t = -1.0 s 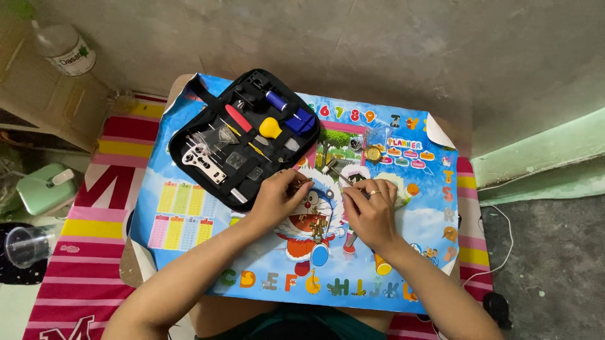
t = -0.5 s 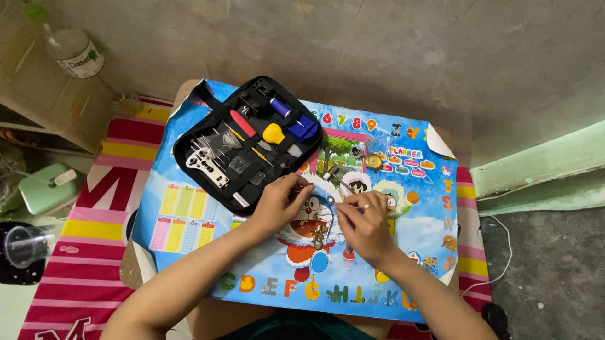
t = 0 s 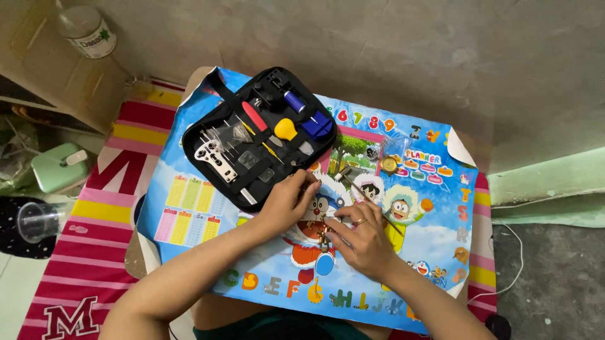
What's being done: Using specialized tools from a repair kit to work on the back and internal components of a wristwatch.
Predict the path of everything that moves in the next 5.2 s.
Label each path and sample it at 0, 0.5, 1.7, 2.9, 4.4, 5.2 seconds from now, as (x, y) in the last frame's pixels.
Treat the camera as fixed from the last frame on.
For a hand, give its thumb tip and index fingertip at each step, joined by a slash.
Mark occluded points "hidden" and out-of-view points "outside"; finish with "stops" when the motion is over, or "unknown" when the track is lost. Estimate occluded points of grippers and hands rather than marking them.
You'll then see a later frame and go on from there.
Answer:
left hand: (318, 185)/(318, 182) (321, 189)/(319, 185) (330, 208)/(335, 203) (333, 215)/(337, 213) (332, 204)/(341, 186) (331, 211)/(337, 189)
right hand: (328, 232)/(328, 224) (333, 220)/(324, 215) (348, 209)/(347, 208) (342, 211)/(337, 204) (331, 223)/(339, 217) (332, 220)/(338, 220)

